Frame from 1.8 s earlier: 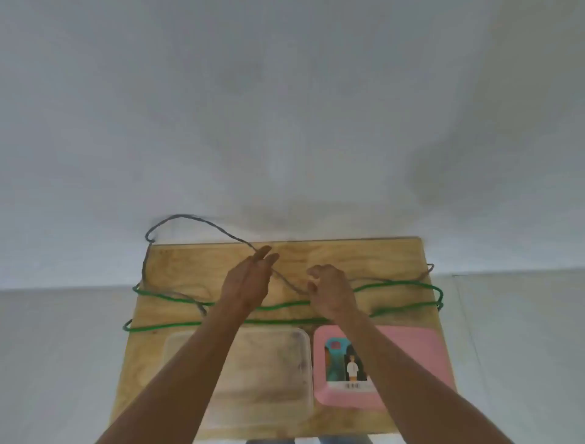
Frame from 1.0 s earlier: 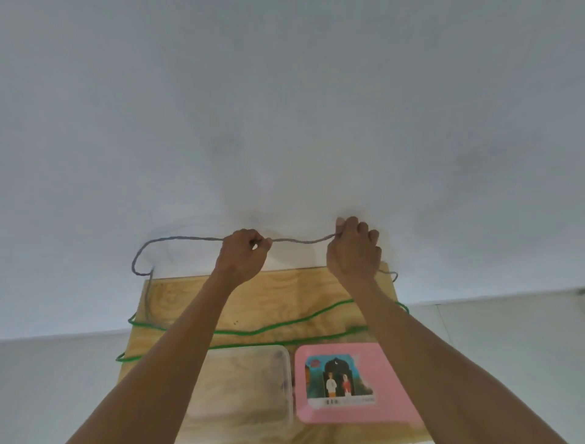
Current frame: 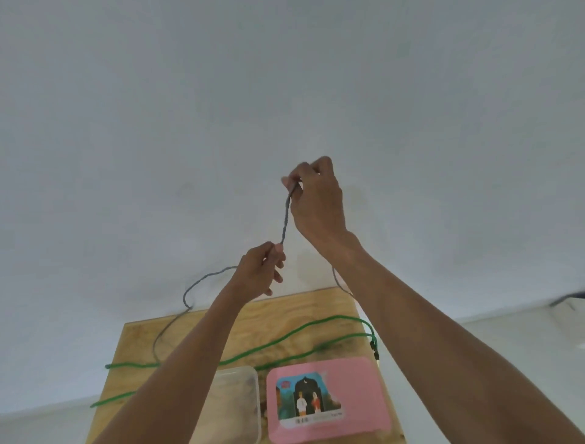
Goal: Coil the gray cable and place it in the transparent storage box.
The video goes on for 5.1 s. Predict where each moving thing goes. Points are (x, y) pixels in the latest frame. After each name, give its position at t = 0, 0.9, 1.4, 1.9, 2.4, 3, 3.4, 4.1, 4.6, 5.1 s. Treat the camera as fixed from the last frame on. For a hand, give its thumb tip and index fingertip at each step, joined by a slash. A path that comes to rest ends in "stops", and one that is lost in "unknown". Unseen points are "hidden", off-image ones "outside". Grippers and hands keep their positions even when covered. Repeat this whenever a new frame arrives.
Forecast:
gray cable: (234, 268) (122, 183) (50, 199) (177, 268) (191, 326) (194, 341) (186, 336) (179, 314) (182, 291) (176, 299)
left hand: (277, 244)/(281, 261) (135, 242)/(167, 249) (79, 237)/(107, 257) (63, 269)/(67, 294) (118, 246)/(130, 267) (114, 222)/(134, 217) (112, 209)/(123, 196) (112, 216)/(142, 248) (112, 204)/(125, 215) (123, 207)/(139, 204)
right hand: (292, 179)/(294, 184) (162, 182)/(163, 187) (101, 214)/(73, 197) (198, 215)/(192, 220) (145, 258)/(134, 239) (138, 266)/(134, 274) (119, 264)/(117, 282) (122, 232)/(117, 230) (131, 212)/(108, 216) (139, 238)/(140, 255)

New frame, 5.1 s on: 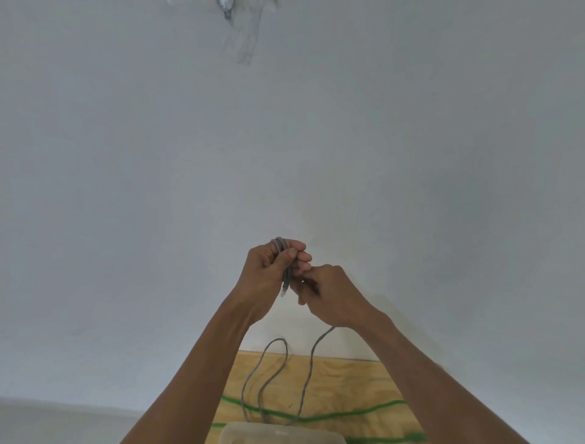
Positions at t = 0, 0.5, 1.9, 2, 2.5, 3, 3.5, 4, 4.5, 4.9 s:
gray cable: (315, 343) (339, 324) (309, 268) (308, 262) (279, 228) (298, 270) (290, 233) (306, 274) (291, 238) (299, 281)
left hand: (291, 251)/(304, 251) (295, 250)/(311, 286) (313, 237)/(325, 258) (316, 233)/(325, 250) (290, 213)/(300, 215) (295, 234)/(318, 271) (293, 207)/(307, 218) (296, 233)/(325, 280) (286, 208)/(307, 224) (304, 245)/(316, 283)
right hand: (294, 280)/(293, 295) (296, 262)/(301, 251) (311, 239)/(308, 246) (313, 257)/(309, 261) (292, 273)/(285, 276) (301, 241)/(305, 237) (298, 274)/(287, 277) (310, 237)/(311, 232) (304, 276)/(291, 281) (307, 256)/(305, 257)

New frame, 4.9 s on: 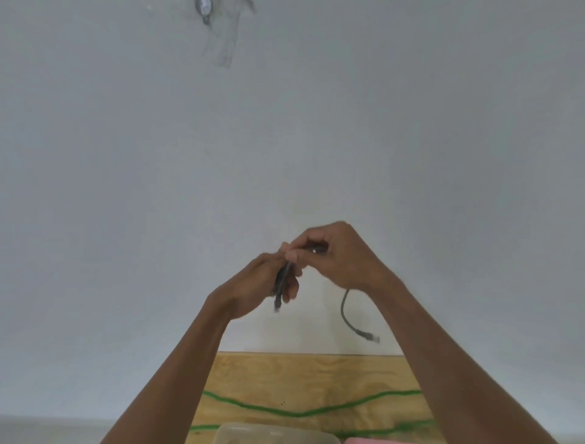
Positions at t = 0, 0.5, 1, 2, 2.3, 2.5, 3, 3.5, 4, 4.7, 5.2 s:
gray cable: (283, 276) (296, 247) (283, 256) (281, 247) (291, 252) (290, 246) (283, 253) (276, 253) (273, 255) (286, 263) (281, 266)
left hand: (287, 242)/(300, 278) (286, 212)/(323, 231) (282, 215)/(300, 258) (286, 211)/(289, 250) (264, 205)/(267, 249) (266, 197)/(267, 240) (261, 205)/(262, 244) (251, 202)/(253, 246) (254, 204)/(256, 249) (267, 213)/(266, 255) (264, 213)/(269, 256)
right hand: (290, 251)/(288, 253) (301, 263)/(299, 281) (296, 259)/(299, 270) (301, 218)/(293, 231) (299, 225)/(287, 232) (298, 225)/(290, 228) (286, 234)/(275, 224) (269, 268)/(275, 228) (282, 234)/(286, 233) (301, 231)/(295, 253) (285, 263)/(281, 236)

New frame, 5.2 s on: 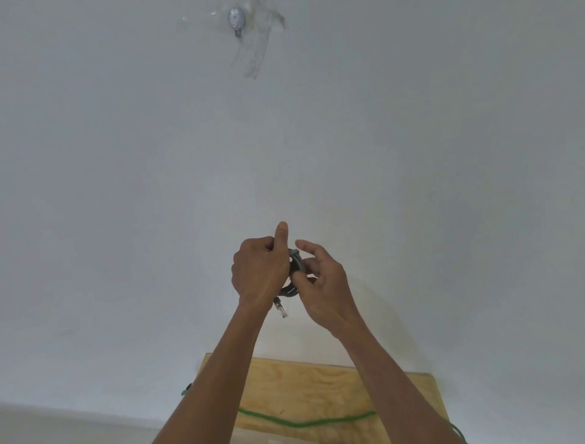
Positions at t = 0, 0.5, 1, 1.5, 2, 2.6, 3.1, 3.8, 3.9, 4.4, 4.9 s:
gray cable: (293, 273) (291, 282) (293, 291) (281, 290) (275, 304) (243, 327) (225, 387) outside outside outside outside
left hand: (280, 220)/(282, 262) (296, 228)/(300, 254) (307, 243)/(302, 271) (276, 230)/(285, 274) (269, 253)/(267, 296) (235, 280)/(244, 310) (225, 338)/(236, 372) (215, 439)/(222, 423) outside/(222, 425) outside/(222, 427) (214, 443)/(222, 427)
right hand: (297, 271)/(295, 244) (295, 285)/(286, 270) (298, 298)/(291, 301) (276, 278)/(274, 286) (273, 312)/(279, 310) (255, 331)/(247, 311) (238, 393)/(240, 376) outside outside outside outside

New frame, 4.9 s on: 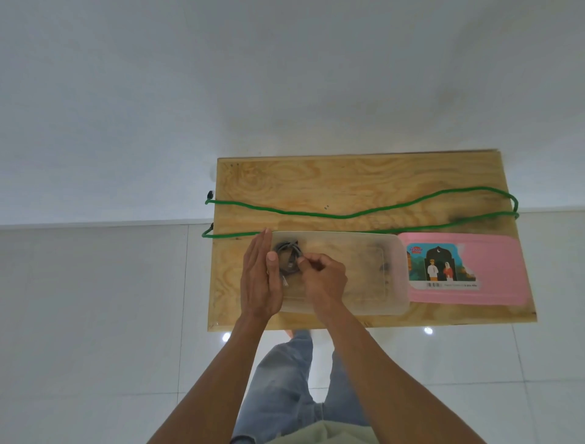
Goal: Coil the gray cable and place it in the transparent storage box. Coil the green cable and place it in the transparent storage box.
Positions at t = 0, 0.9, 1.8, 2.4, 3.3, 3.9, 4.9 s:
gray cable: (288, 257) (290, 267) (288, 264) (293, 274) (290, 278) stops
green cable: (366, 214) (366, 214) (366, 214) (366, 214) (366, 214) (366, 214) (370, 162)
left hand: (270, 250)/(269, 231) (270, 251)/(268, 231) (270, 251)/(268, 231) (268, 251)/(267, 231) (265, 246)/(265, 230) (269, 205)/(269, 197) (264, 154)/(261, 160)
right hand: (298, 259)/(299, 256) (304, 255)/(304, 256) (309, 259)/(303, 259) (316, 265)/(311, 266) (322, 271)/(324, 277) (336, 206)/(329, 208) (302, 148)/(300, 146)

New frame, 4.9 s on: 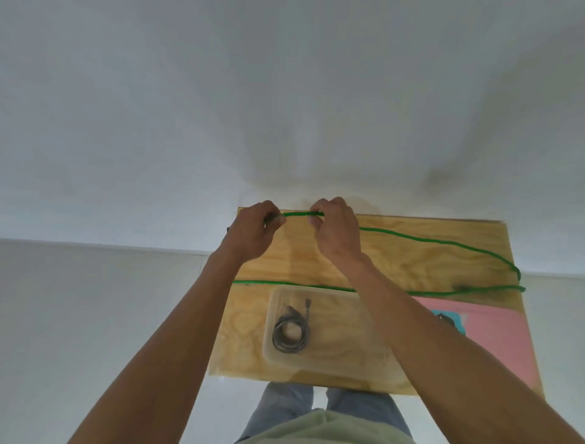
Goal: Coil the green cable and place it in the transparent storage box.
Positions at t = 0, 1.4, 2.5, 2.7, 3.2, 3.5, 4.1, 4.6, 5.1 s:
left hand: (279, 216)/(275, 221) (395, 144)/(419, 140) outside outside (500, 6)/(487, 54) outside outside outside/(517, 11) outside
right hand: (313, 214)/(311, 211) (434, 229)/(421, 214) (435, 100)/(426, 146) (449, 106)/(437, 126) (507, 89)/(543, 44) outside (490, 83)/(492, 68) (581, 17)/outside outside

